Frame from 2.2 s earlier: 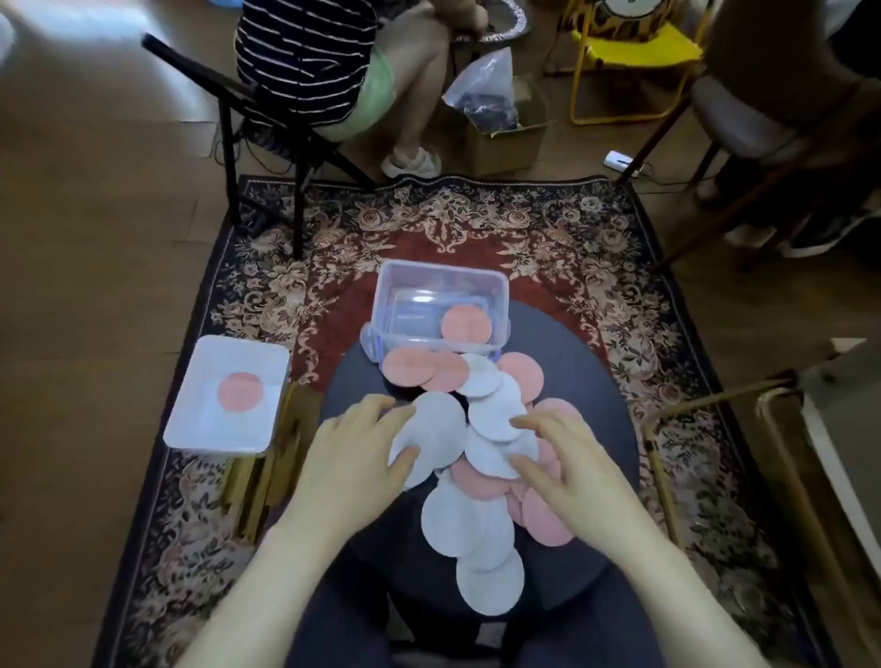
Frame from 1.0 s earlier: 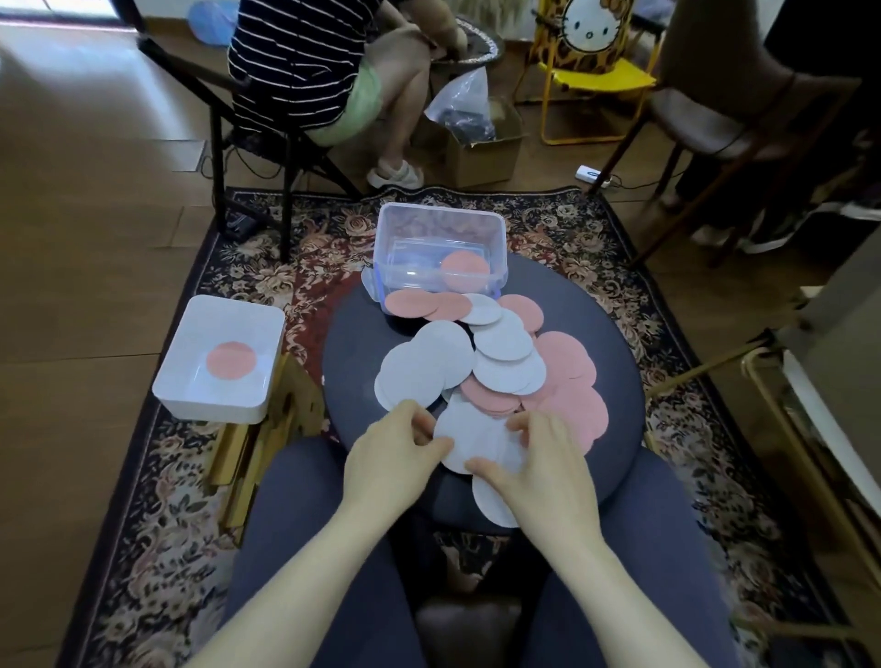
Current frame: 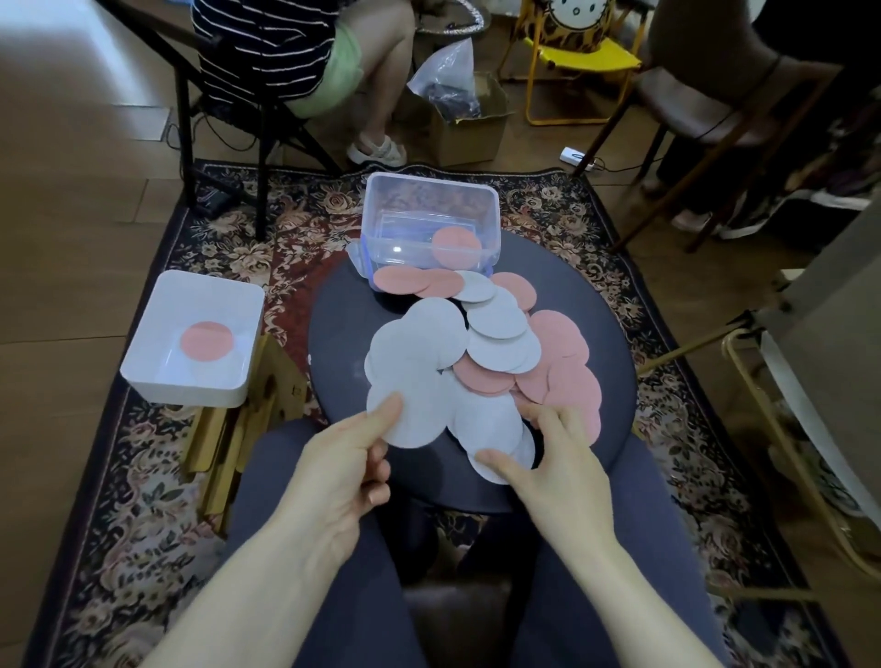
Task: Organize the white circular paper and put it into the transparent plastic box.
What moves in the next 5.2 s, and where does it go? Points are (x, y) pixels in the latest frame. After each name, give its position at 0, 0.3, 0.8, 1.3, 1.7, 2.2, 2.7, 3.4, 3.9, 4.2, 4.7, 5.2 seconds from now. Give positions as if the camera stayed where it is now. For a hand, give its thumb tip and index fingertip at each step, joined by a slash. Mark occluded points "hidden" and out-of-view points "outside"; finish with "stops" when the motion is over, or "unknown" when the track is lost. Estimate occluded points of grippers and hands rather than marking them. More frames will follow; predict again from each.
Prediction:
stack of white paper circles: (409, 409) (397, 412) (418, 432) (428, 442) (393, 425) (399, 428) (412, 438) (389, 416) stops
white paper circle: (489, 427) (487, 428) (501, 404) (471, 432) (414, 419) (419, 422) hidden hidden hidden hidden hidden hidden
white paper circle: (504, 457) (504, 457) (504, 457) (504, 457) (498, 456) (515, 456) (467, 439) (408, 409) stops
left hand: (406, 397)/(391, 423) (415, 408)/(418, 398) (413, 416)/(432, 410) (435, 407)/(460, 406) (395, 420)/(398, 405) (401, 424)/(400, 408) (420, 421)/(431, 412) (382, 410)/(379, 399) stops
right hand: (479, 451)/(512, 412) (490, 441)/(518, 426) (518, 421)/(514, 411) (502, 451)/(494, 445) (490, 468)/(527, 427) (525, 461)/(536, 445) (483, 433)/(501, 457) (466, 429)/(515, 417) (490, 416)/(520, 422) (473, 423)/(512, 426) (506, 417)/(519, 423) (466, 424)/(509, 407)

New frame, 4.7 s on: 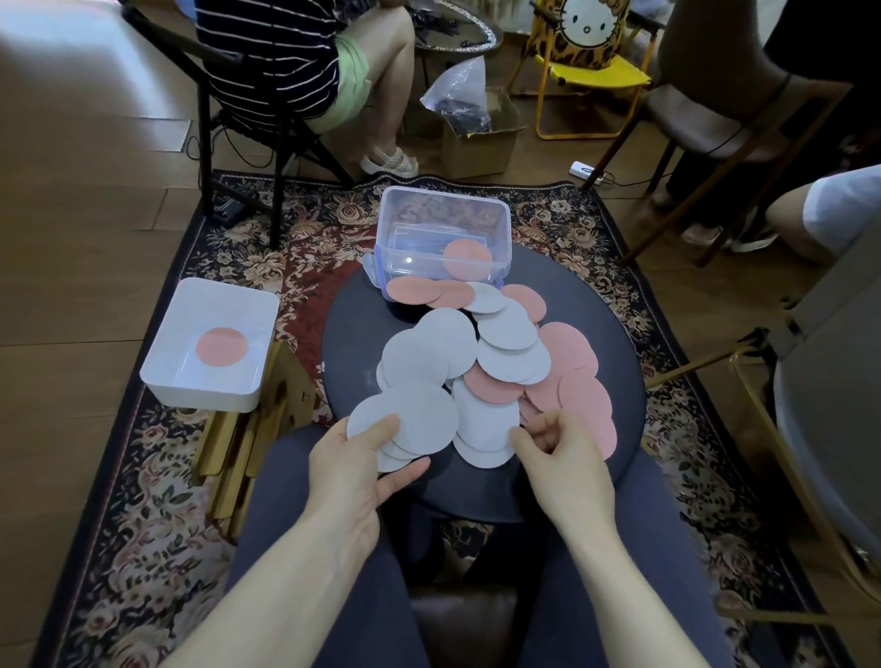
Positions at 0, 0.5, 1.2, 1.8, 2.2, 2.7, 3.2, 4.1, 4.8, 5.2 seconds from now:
stack of white paper circles: (402, 424) (401, 423) (407, 426) (431, 433) (458, 432) (436, 423) (430, 432) (460, 345) (409, 243) (409, 251)
white paper circle: (421, 419) (420, 416) (426, 420) (454, 423) hidden hidden hidden hidden hidden hidden
white paper circle: (487, 419) (487, 419) (522, 434) (505, 417) (485, 426) hidden hidden hidden hidden hidden
left hand: (398, 418)/(393, 408) (396, 419)/(391, 407) (402, 421)/(398, 410) (435, 427)/(435, 416) (458, 430)/(458, 410) (418, 428)/(447, 415) (384, 468)/(395, 444) (435, 341)/(426, 353) (388, 265)/(402, 248) (390, 273)/(402, 254)
right hand: (516, 426)/(529, 432) (477, 432)/(519, 417) (536, 446)/(542, 420) (517, 453)/(527, 456) (501, 465)/(494, 468) (448, 438)/(436, 421) (449, 444)/(436, 433) (478, 354)/(485, 339) (424, 245)/(429, 229) (440, 242)/(432, 239)

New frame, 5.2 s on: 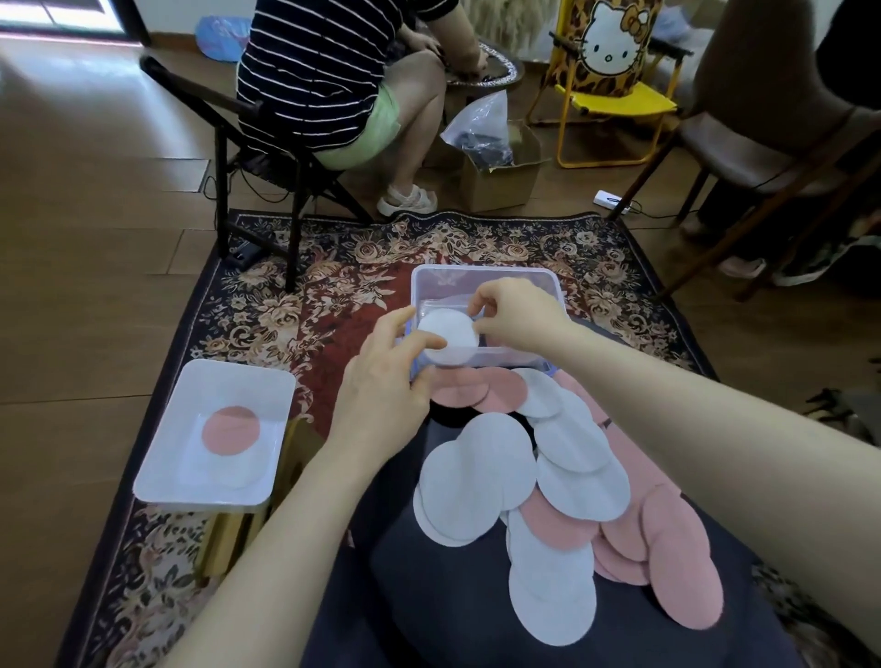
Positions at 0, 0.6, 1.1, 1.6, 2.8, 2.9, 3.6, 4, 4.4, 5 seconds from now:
stack of white paper circles: (460, 489) (460, 489) (463, 490) (500, 553) (446, 581) (449, 581) (450, 583) (475, 599) (487, 607) (430, 569)
white paper circle: (553, 602) (553, 602) (553, 602) (553, 602) (555, 608) (554, 609) (575, 632) (614, 633) (529, 628) (442, 572)
left hand: (426, 368)/(440, 344) (422, 413)/(430, 375) (476, 526)/(442, 456) (472, 527)/(479, 508) (451, 577)/(449, 552) (454, 578)/(454, 557) (460, 583)/(459, 558) (471, 582)/(483, 566) (497, 580)/(514, 571) (426, 572)/(416, 538)
right hand: (481, 319)/(472, 316) (571, 441)/(558, 434) (493, 526)/(489, 473) (535, 559)/(515, 545) (544, 628)/(560, 563) (536, 643)/(557, 578) (553, 648)/(589, 588) (628, 612)/(649, 625) outside (464, 500)/(452, 418)

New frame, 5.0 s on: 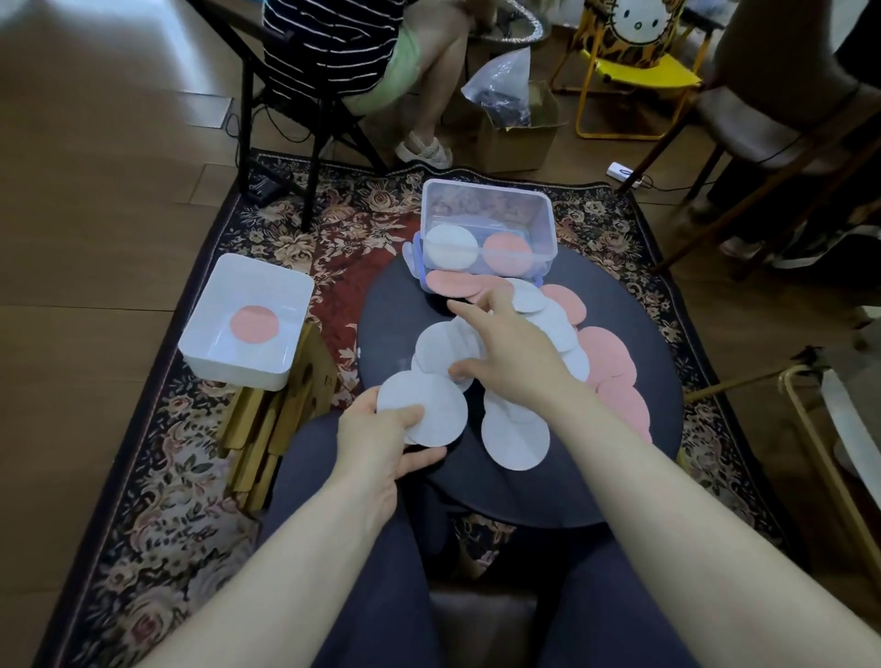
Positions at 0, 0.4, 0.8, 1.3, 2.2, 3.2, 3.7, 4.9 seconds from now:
stack of white paper circles: (421, 408) (424, 408) (446, 405) (461, 407) (458, 413) (473, 417) (478, 412) (481, 369)
white paper circle: (431, 409) (434, 410) (457, 405) hidden hidden hidden hidden hidden
white paper circle: (443, 350) (455, 355) (480, 368) (478, 404) (475, 410) hidden hidden hidden
white paper circle: (551, 363) (551, 363) (551, 363) (551, 363) (562, 365) (536, 430) hidden hidden
left hand: (418, 408)/(413, 386) (420, 409)/(417, 389) (437, 390)/(448, 388) (460, 407)/(456, 391) (459, 415)/(454, 397) (481, 417)/(483, 397) (463, 416)/(485, 401) (465, 372)/(473, 363)
right hand: (453, 366)/(450, 304) (465, 362)/(479, 329) (513, 378)/(494, 370) (543, 400)/(520, 380) (544, 395)/(577, 337) (545, 444)/(553, 453) (504, 429)/(497, 397) (507, 380)/(516, 361)

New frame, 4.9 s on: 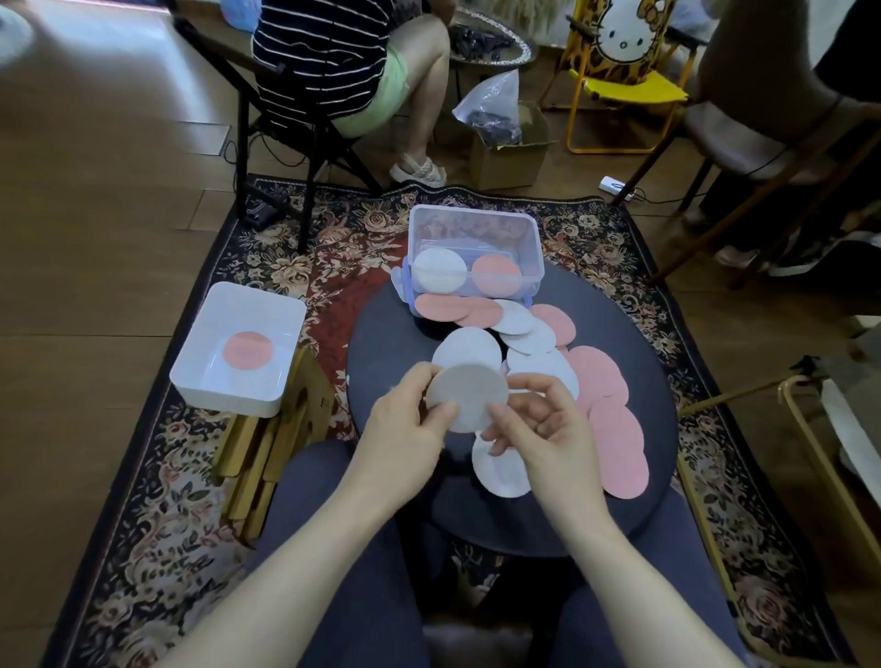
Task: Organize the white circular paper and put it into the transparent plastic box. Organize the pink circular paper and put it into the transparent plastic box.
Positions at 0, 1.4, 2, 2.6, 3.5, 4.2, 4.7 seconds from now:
stack of white paper circles: (467, 397) (439, 265) stops
stack of pink paper circles: (621, 468) (621, 468) (621, 468) (626, 468) (502, 492) (493, 490) (494, 480)
pink paper circle: (615, 427) (615, 427) (615, 427) (615, 427) (614, 430) (560, 466) (506, 476)
left hand: (450, 400)/(458, 391) (395, 300)/(424, 266) (468, 472)/(500, 433) (531, 531)/(550, 480) (501, 500)/(500, 438) (492, 479)/(494, 437) (492, 485)/(486, 435)
right hand: (493, 407)/(502, 388) (478, 258)/(460, 239) (651, 426)/(652, 400) (611, 471)/(654, 458) (606, 441)/(639, 412) (585, 469)/(581, 461) (591, 427)/(600, 409)

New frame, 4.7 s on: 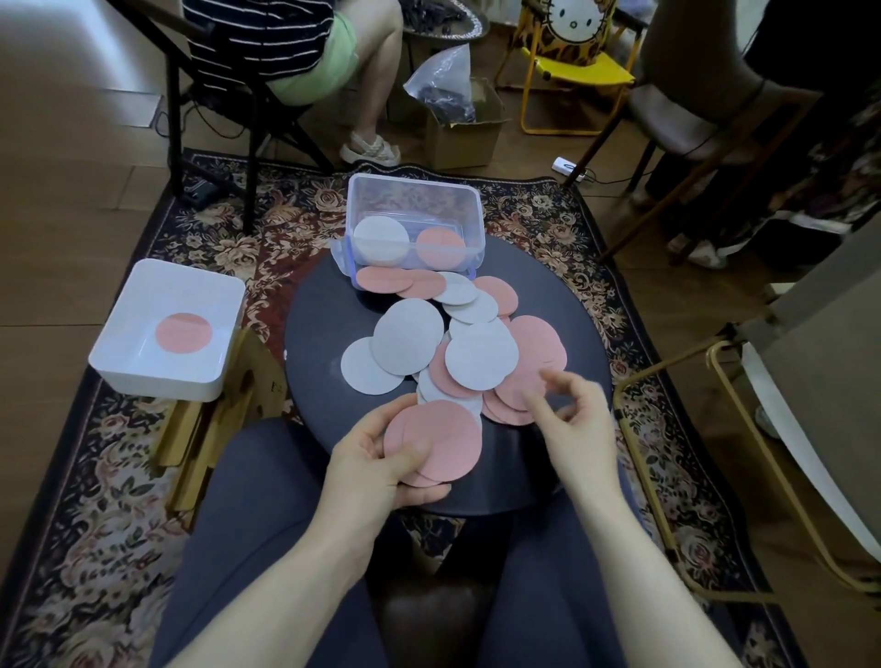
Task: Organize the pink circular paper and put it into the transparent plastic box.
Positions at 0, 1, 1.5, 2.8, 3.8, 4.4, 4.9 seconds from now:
stack of pink paper circles: (432, 443) (433, 440) (435, 446) (440, 442) (379, 407) stops
pink paper circle: (520, 386) (541, 425) (456, 439) (454, 437) hidden hidden hidden
pink paper circle: (507, 409) (507, 409) (507, 409) (524, 395) hidden hidden hidden
left hand: (431, 448)/(425, 400) (426, 440)/(426, 403) (440, 441)/(431, 396) (439, 445)/(431, 402) (365, 414)/(387, 395) (365, 420)/(378, 409) (370, 420)/(385, 399)
right hand: (528, 390)/(536, 372) (562, 424)/(566, 430) (483, 431)/(487, 439) (541, 391)/(542, 383) (397, 416)/(402, 406) (398, 414)/(410, 403) (398, 422)/(393, 405)

